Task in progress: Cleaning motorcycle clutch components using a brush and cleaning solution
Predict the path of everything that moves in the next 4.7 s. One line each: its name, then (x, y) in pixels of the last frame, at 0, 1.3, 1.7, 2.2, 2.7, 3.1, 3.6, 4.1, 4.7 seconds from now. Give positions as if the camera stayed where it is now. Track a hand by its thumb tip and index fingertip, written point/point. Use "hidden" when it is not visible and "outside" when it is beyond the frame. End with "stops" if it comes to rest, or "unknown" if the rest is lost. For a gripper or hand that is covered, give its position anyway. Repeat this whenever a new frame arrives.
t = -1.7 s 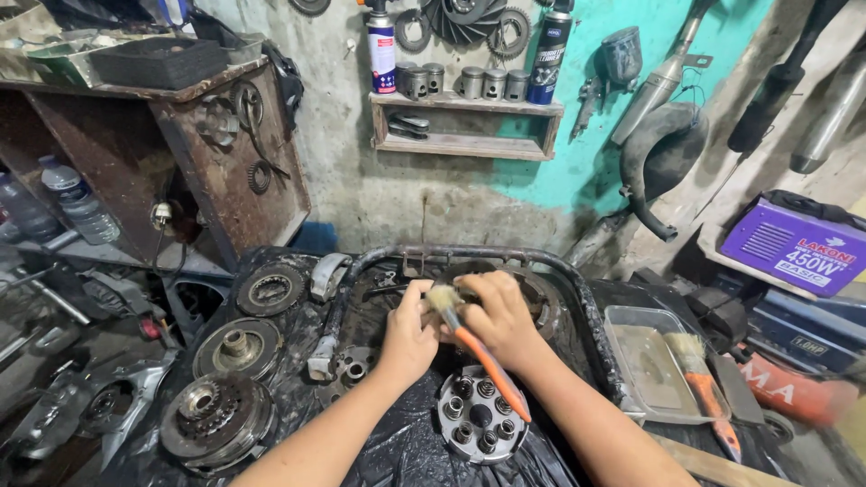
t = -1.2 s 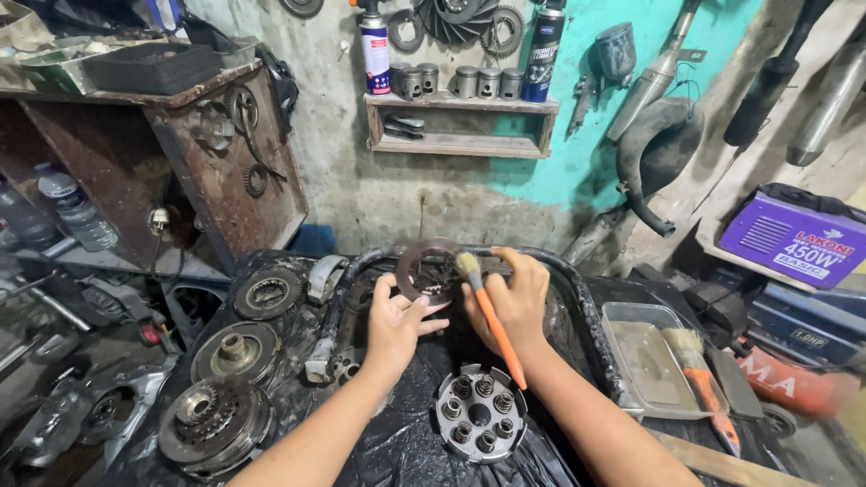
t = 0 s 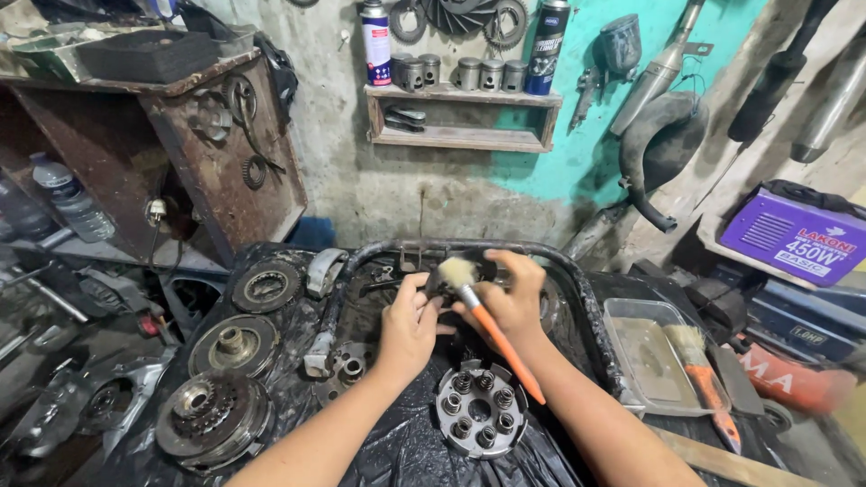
orange-handled paintbrush: (492, 330) (490, 332) (497, 327) (480, 328) (488, 333) (483, 333) (501, 320) (483, 338) (504, 316)
toothed steel clutch ring: (456, 281) (446, 269) (455, 284) (434, 259) (457, 281) (449, 272) (448, 272) (452, 283) (438, 263)
left hand: (439, 300)/(441, 280) (422, 290)/(419, 272) (434, 297)/(433, 280) (417, 284)/(411, 266) (433, 297)/(437, 278) (428, 291)/(428, 271) (427, 290)/(428, 272) (431, 299)/(437, 277) (421, 287)/(415, 268)
right hand: (466, 285)/(478, 285) (458, 296)/(480, 296) (461, 301)/(490, 290) (455, 295)/(477, 297) (452, 304)/(480, 300) (451, 306)/(475, 305) (471, 280)/(497, 291) (448, 313)/(472, 311) (480, 278)/(502, 285)

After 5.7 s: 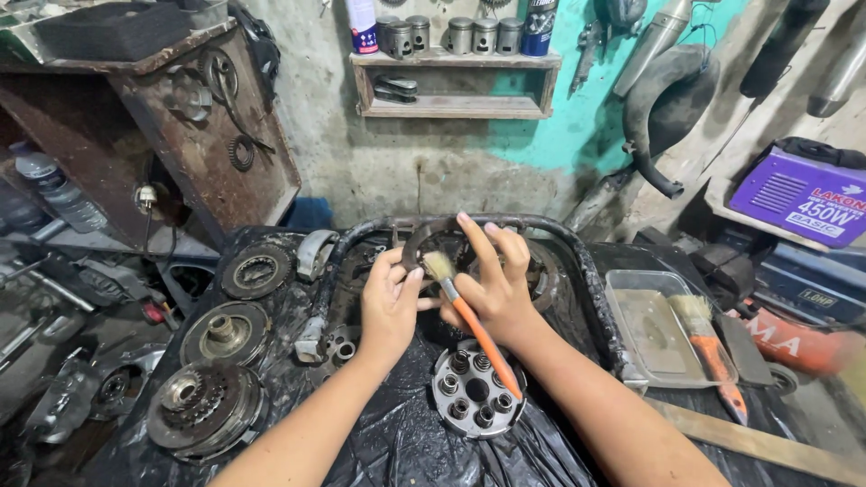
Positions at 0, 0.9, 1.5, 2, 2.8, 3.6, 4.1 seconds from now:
orange-handled paintbrush: (474, 325) (477, 317) (496, 293) (477, 320) (475, 315) (485, 296) (463, 314)
toothed steel clutch ring: (440, 252) (446, 258) (422, 240) (445, 256) (444, 257) (438, 252) (432, 250)
left hand: (416, 272)/(416, 252) (421, 279)/(429, 259) (404, 268)/(399, 250) (421, 277)/(428, 257) (418, 280)/(427, 260) (413, 277)/(417, 256) (411, 275)/(411, 255)
right hand: (443, 286)/(469, 291) (437, 288)/(467, 288) (469, 254)/(493, 267) (433, 289)/(462, 295) (434, 286)/(461, 289) (452, 260)/(480, 270) (433, 288)/(464, 289)

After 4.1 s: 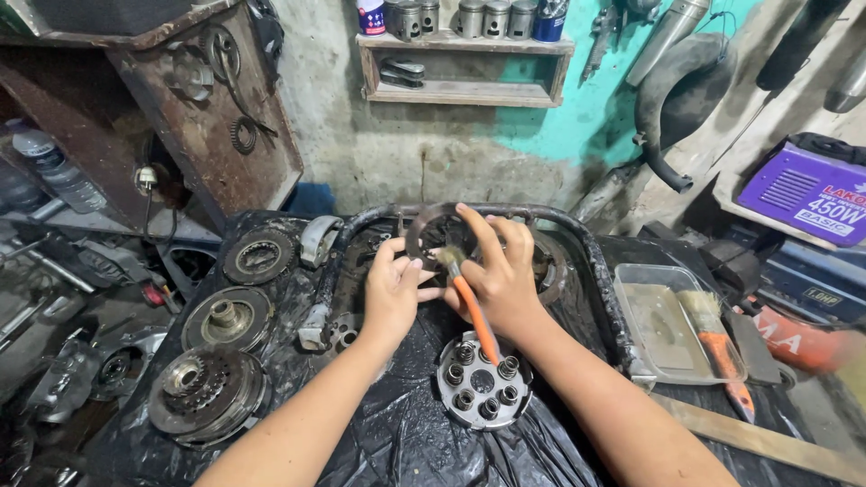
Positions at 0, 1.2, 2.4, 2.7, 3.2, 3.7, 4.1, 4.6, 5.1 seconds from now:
orange-handled paintbrush: (471, 304) (492, 281) (487, 285) (493, 285) (478, 299) (488, 297) (505, 281) (483, 317) (486, 297)
toothed steel clutch ring: (440, 238) (428, 226) (431, 230) (443, 238) (444, 239) (451, 252) (454, 245) (451, 251) (435, 228)
left hand: (417, 263)/(418, 242) (415, 262)/(407, 239) (413, 262)/(408, 240) (421, 266)/(424, 242) (422, 266)/(422, 244) (435, 270)/(441, 247) (431, 269)/(435, 246) (430, 271)/(436, 245) (414, 260)/(410, 238)
right hand: (441, 277)/(473, 279) (469, 244)/(493, 253) (462, 254)/(486, 263) (462, 247)/(490, 256) (453, 275)/(480, 278) (457, 252)/(487, 263) (476, 240)/(503, 256) (444, 285)/(474, 289) (459, 261)/(485, 269)

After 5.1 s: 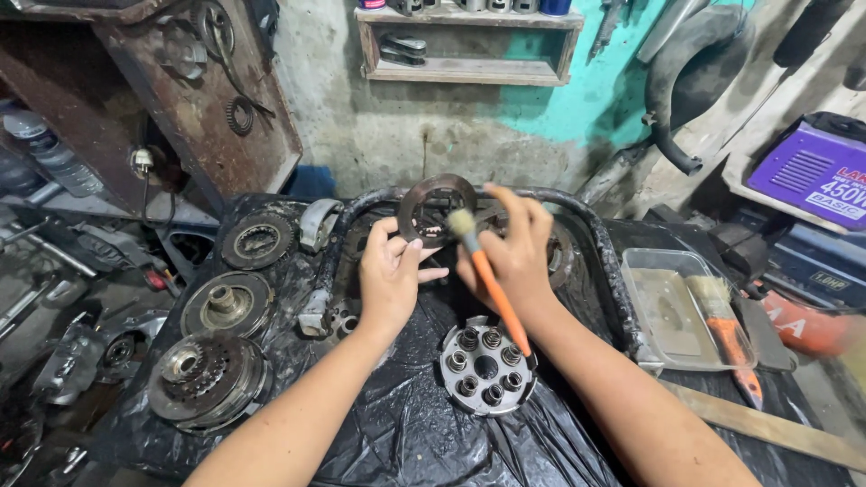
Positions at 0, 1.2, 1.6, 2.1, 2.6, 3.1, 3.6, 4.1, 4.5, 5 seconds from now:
orange-handled paintbrush: (490, 283) (495, 284) (562, 250) (569, 240) (568, 239) (565, 238) stops
toothed steel clutch ring: (437, 211) (452, 233) (457, 246) (484, 315) (484, 345) (489, 362) (490, 365) (492, 368) (491, 367) (496, 374)
left hand: (415, 245)/(412, 222) (425, 250)/(433, 232) (422, 248)/(425, 233) (464, 284)/(473, 265) (478, 301)/(485, 296) (487, 320)/(487, 316) (495, 345)/(483, 321) (497, 347)/(487, 319) (489, 349)/(481, 320) (520, 442)/(547, 361)
right hand: (463, 245)/(489, 254) (466, 241)/(496, 255) (538, 202)/(558, 186) (543, 198)/(554, 200) (537, 200)/(550, 202) (534, 199)/(549, 199) (530, 201)/(543, 204) (528, 199)/(541, 203) (527, 199)/(535, 203) (531, 203)/(527, 213)

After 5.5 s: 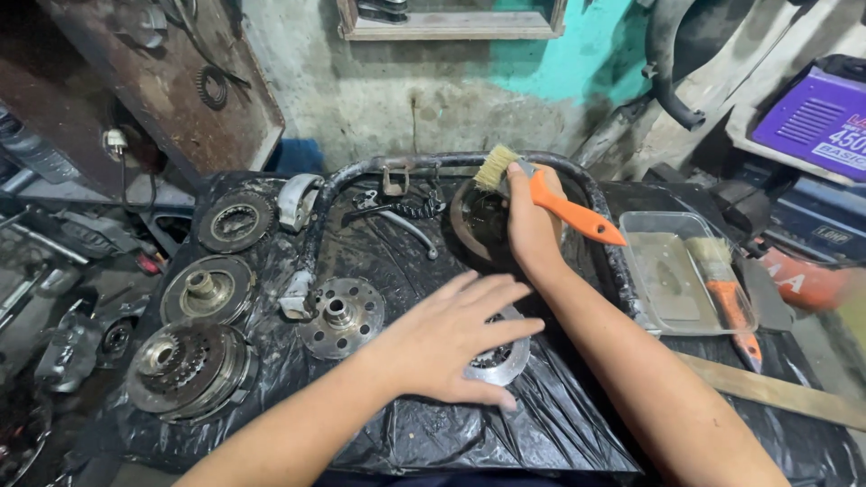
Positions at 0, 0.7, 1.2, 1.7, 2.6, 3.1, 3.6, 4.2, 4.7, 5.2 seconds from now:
orange-handled paintbrush: (552, 200) (550, 200) (550, 202) (547, 200) (661, 140) (690, 210) (708, 190) (487, 202) (487, 200) (503, 236)
round clutch hub plate with holes: (341, 318) (352, 312) (348, 313) (355, 313) (429, 262) (450, 227) (444, 231) (453, 247) (456, 239) (409, 216)
left hand: (513, 409)/(540, 325) (364, 345)/(339, 317) (348, 333)/(329, 321) (350, 323)/(333, 317) (368, 216)/(446, 227) (398, 192)/(462, 198) (415, 205)/(469, 207) (419, 197)/(477, 215) (425, 201)/(475, 217) (395, 195)/(411, 185)
right hand: (518, 169)/(518, 187) (517, 170)/(524, 196) (515, 170)/(516, 189) (512, 171)/(511, 180) (640, 137)/(639, 160) (683, 162)/(673, 180) (710, 140)/(700, 187) (468, 172)/(483, 212) (460, 170)/(472, 205) (451, 225)/(464, 200)

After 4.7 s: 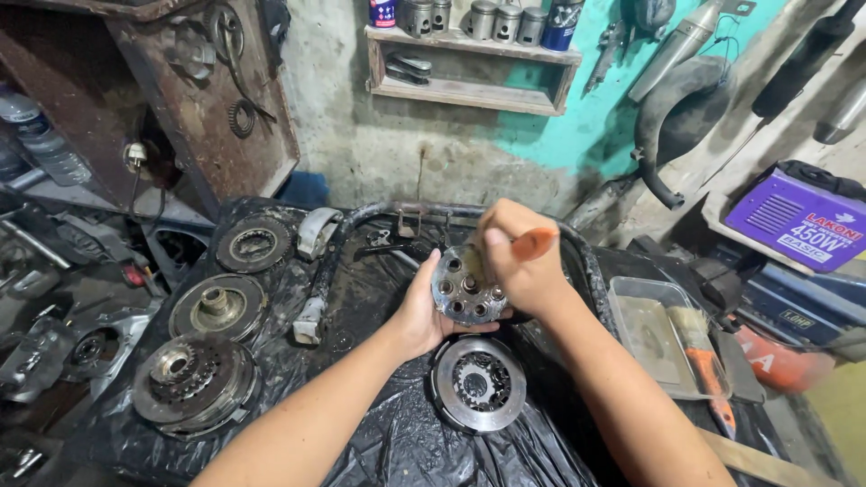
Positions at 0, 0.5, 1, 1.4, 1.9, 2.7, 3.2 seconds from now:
orange-handled paintbrush: (506, 253) (514, 286) (545, 317) (500, 334) (498, 332) (517, 344) (504, 351)
round clutch hub plate with holes: (471, 284) (438, 259) (451, 262) (457, 272) stops
left hand: (442, 247)/(484, 266) (415, 239)/(428, 230) (442, 262)/(442, 257) (433, 265)/(452, 260) (430, 257)/(464, 247) (442, 265)/(460, 271) (441, 267)/(454, 271)
right hand: (487, 225)/(492, 255) (467, 271)/(482, 250) (506, 296)/(513, 276) (486, 313)/(481, 292) (478, 315)/(475, 289) (501, 323)/(496, 299) (490, 325)/(480, 301)

